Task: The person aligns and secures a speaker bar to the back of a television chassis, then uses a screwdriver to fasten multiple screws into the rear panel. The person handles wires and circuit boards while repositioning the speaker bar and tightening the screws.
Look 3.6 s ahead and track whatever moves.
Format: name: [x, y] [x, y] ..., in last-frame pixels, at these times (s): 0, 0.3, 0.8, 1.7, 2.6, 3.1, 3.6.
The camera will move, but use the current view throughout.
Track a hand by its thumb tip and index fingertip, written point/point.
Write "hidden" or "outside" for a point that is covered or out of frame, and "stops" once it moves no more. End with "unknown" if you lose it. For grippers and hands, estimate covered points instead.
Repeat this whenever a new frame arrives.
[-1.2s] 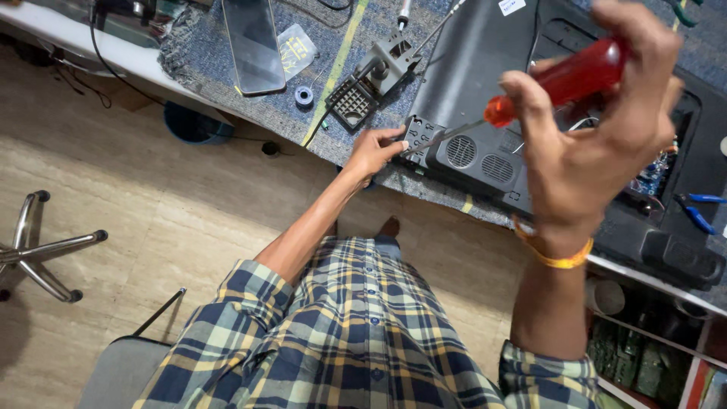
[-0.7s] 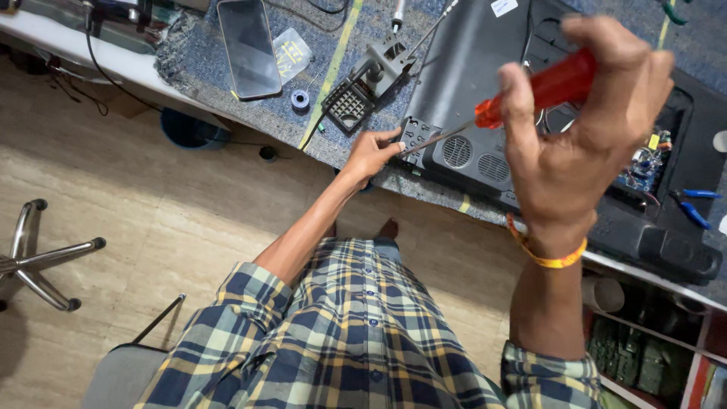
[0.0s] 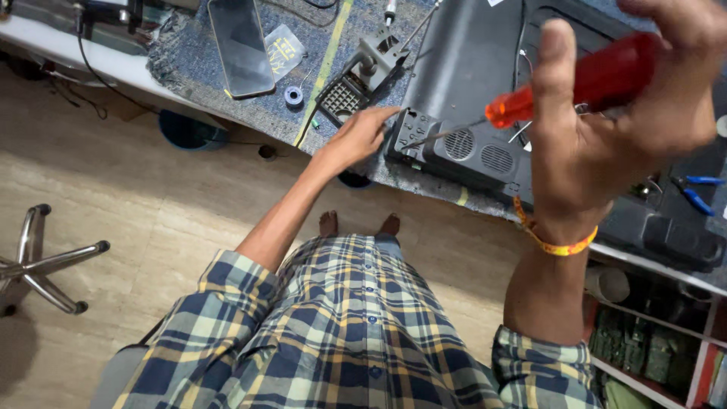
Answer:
long red-handled screwdriver: [509, 110] [501, 101] [589, 95] [627, 146] [690, 205] outside outside
left hand: [382, 130]/[400, 105] [386, 141]/[392, 123] [390, 144]/[393, 154] [388, 151]/[375, 154] [407, 124]/[382, 133] [409, 139]/[405, 138] [513, 223]/[520, 224]
right hand: [554, 66]/[612, 25] [534, 59]/[583, 13] [699, 68]/[680, 35] outside/[705, 135] outside outside outside

